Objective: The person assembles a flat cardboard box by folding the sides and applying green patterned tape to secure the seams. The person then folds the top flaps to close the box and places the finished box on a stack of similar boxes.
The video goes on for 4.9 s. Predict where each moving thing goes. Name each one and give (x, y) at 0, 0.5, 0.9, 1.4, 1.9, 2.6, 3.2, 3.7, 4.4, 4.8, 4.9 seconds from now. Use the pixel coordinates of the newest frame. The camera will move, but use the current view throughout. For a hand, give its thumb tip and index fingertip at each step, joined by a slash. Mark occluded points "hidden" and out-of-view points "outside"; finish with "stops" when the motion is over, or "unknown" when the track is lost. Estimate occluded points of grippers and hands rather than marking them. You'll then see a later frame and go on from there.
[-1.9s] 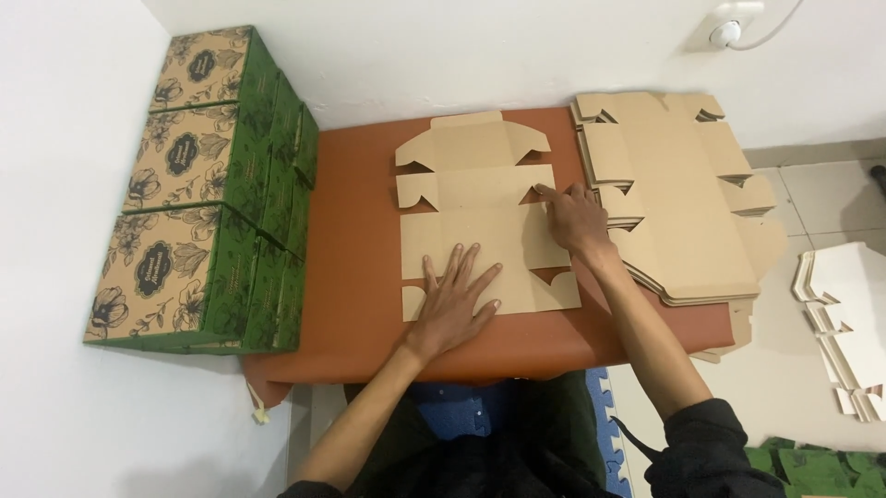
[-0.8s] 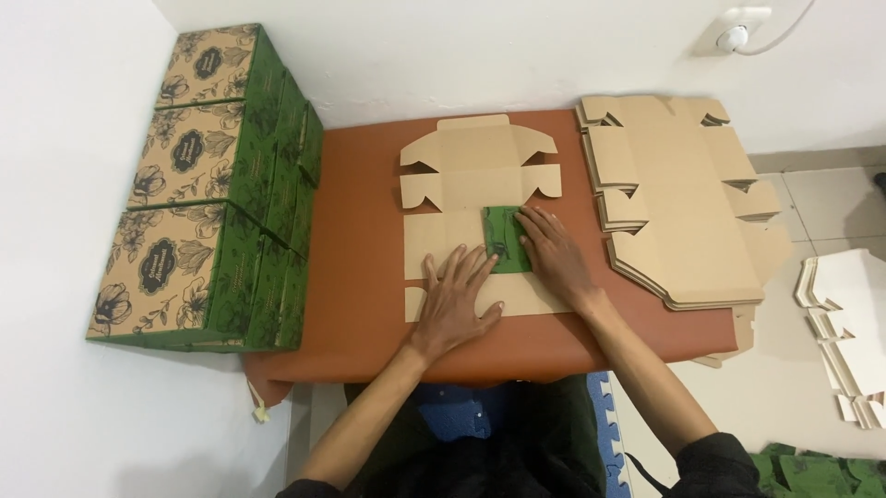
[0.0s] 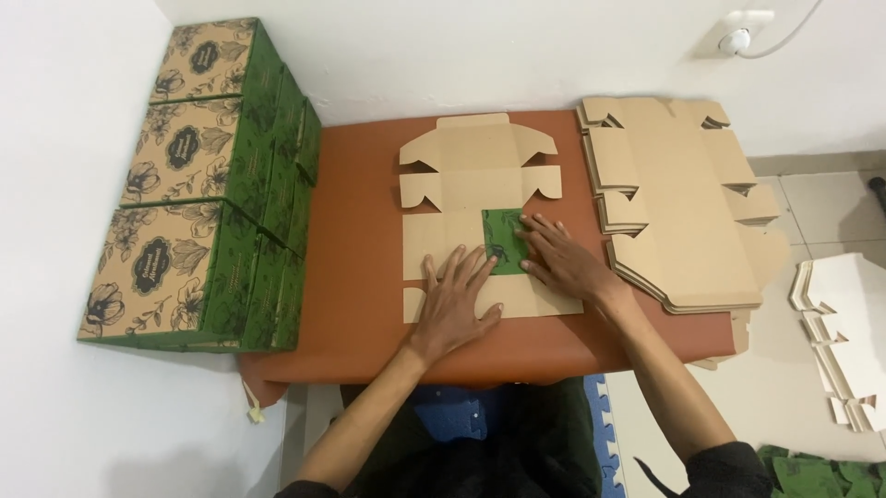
green and tan floral folding cardboard box: (482, 220) (483, 222) (484, 221) (485, 221) (484, 221) (485, 221) (483, 219) (483, 221) (532, 210) stops
left hand: (499, 305)/(497, 257) (457, 269)/(445, 229) (430, 238)/(416, 209) (413, 225)/(403, 198) (412, 212)/(413, 184) (452, 244)/(458, 215) (459, 268)/(455, 241) (444, 271)/(437, 256) (461, 185)/(468, 159) (455, 183)/(453, 140) (422, 238)/(447, 207)
right hand: (518, 261)/(517, 237) (499, 261)/(492, 230) (497, 260)/(492, 230) (499, 261)/(491, 229) (500, 262)/(491, 230) (498, 262)/(480, 241) (496, 263)/(480, 242) (539, 159)/(553, 127) (636, 226)/(637, 205) (644, 230)/(660, 209) (595, 222)/(607, 187)

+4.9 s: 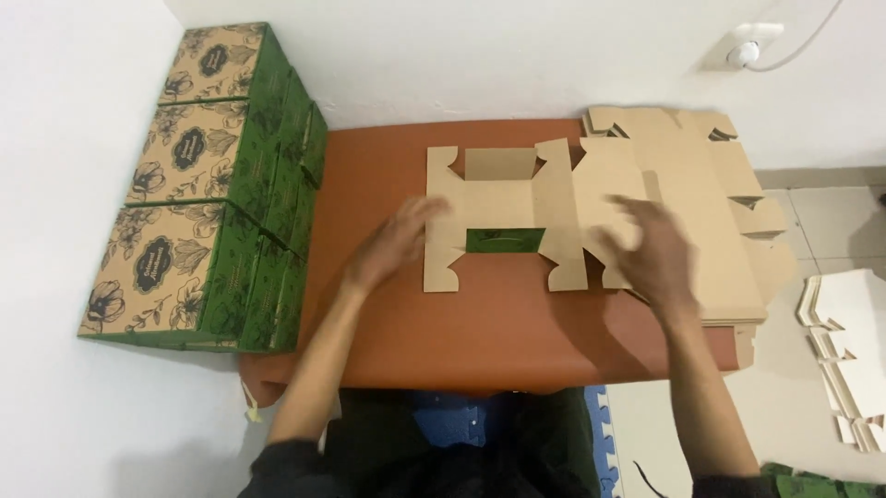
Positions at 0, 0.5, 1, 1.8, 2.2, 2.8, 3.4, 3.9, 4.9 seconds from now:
green and tan floral folding cardboard box: (530, 212) (516, 195) (517, 183) (527, 179) (528, 179) (529, 180) (526, 183) (528, 178) (522, 177)
left hand: (422, 243)/(447, 212) (422, 268)/(434, 251) (432, 237)/(441, 233) (472, 206)/(469, 203) (483, 210)/(472, 201) (480, 213)/(472, 205) stops
right hand: (595, 231)/(608, 196) (492, 215)/(486, 212) (491, 208)/(488, 200) (491, 209)/(486, 204) (487, 211)/(486, 205) (491, 216)/(488, 206) (565, 204)/(537, 184) (539, 211)/(538, 206) (528, 209)/(521, 202)

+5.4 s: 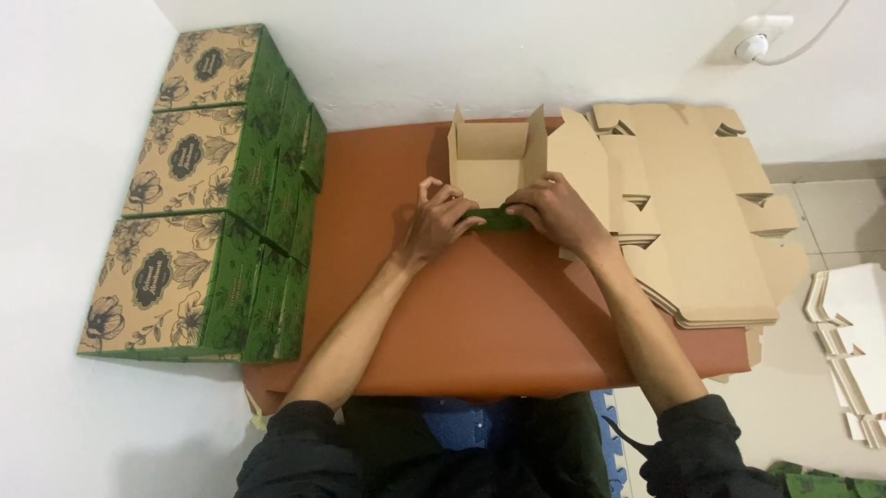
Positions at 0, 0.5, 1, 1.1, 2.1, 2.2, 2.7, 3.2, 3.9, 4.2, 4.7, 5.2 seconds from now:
green and tan floral folding cardboard box: (518, 176) (516, 175) (502, 166) (499, 163) (490, 193) (486, 197) (468, 187) (453, 176) (449, 173) stops
left hand: (483, 217)/(474, 211) (485, 217)/(475, 210) (482, 217)/(473, 214) (482, 217)/(473, 214) (412, 212)/(432, 205) (427, 222)/(445, 203) (461, 224)/(458, 220) (471, 215)/(468, 214) (423, 209)/(451, 204) (413, 215)/(433, 229) (403, 214)/(430, 219) (441, 212)/(437, 210)
right hand: (507, 210)/(509, 207) (501, 220)/(506, 211) (494, 212)/(498, 209) (495, 210)/(498, 207) (554, 197)/(548, 191) (561, 185)/(543, 173) (524, 219)/(505, 210) (495, 210)/(507, 202) (486, 205)/(495, 197) (486, 204)/(495, 195) (482, 206)/(490, 200) (476, 212)/(486, 196)

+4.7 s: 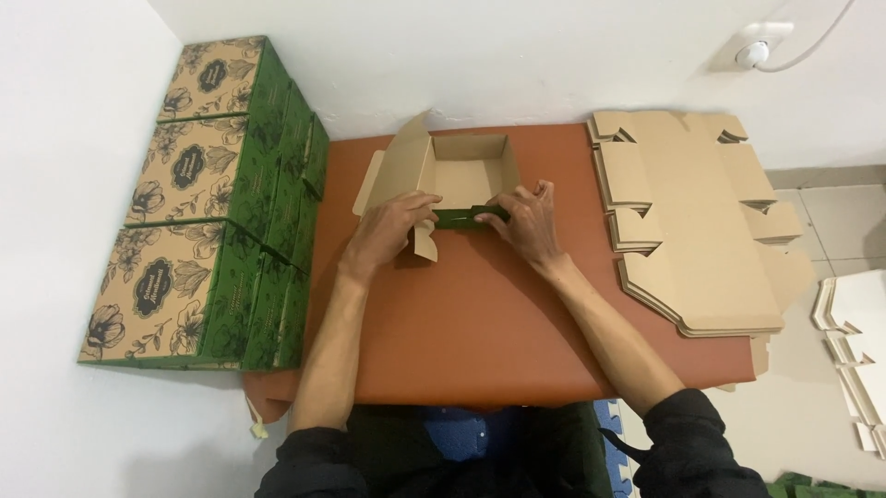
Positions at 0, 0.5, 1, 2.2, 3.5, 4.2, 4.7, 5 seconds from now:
green and tan floral folding cardboard box: (447, 178) (445, 177) (444, 177) (454, 175) (491, 207) (484, 208) (485, 193) (479, 198)
left hand: (402, 222)/(429, 227) (440, 220)/(436, 218) (449, 211)/(449, 198) (459, 214)/(454, 210) (437, 222)/(449, 223) (412, 182)/(405, 153) (410, 179)/(383, 153) (429, 192)/(420, 169)
right hand: (482, 214)/(489, 208) (476, 219)/(485, 204) (476, 221)/(485, 205) (473, 223)/(470, 204) (523, 197)/(534, 195) (556, 168)/(555, 152) (555, 163)/(575, 139) (536, 180)/(545, 179)

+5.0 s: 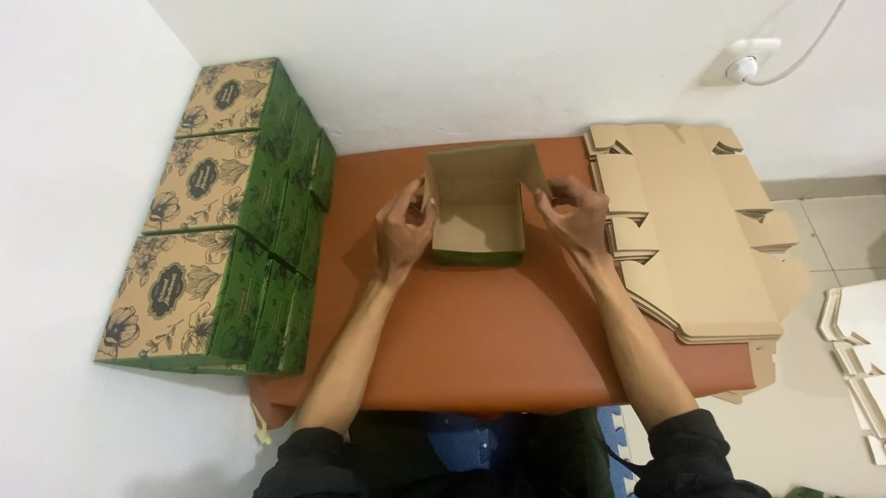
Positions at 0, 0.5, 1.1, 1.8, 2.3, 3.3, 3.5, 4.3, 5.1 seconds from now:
left hand: (430, 202)/(422, 181) (439, 219)/(440, 184) (441, 218)/(443, 182) (456, 239)/(448, 193) (462, 235)/(477, 216) (475, 257)/(484, 232) (474, 255)/(482, 234) (476, 253)/(484, 237) (476, 262)/(452, 182)
right hand: (533, 190)/(542, 189) (527, 213)/(525, 167) (535, 212)/(524, 174) (522, 246)/(514, 189) (502, 243)/(488, 210) (494, 261)/(482, 215) (488, 259)/(478, 220) (487, 253)/(476, 224) (512, 222)/(493, 196)

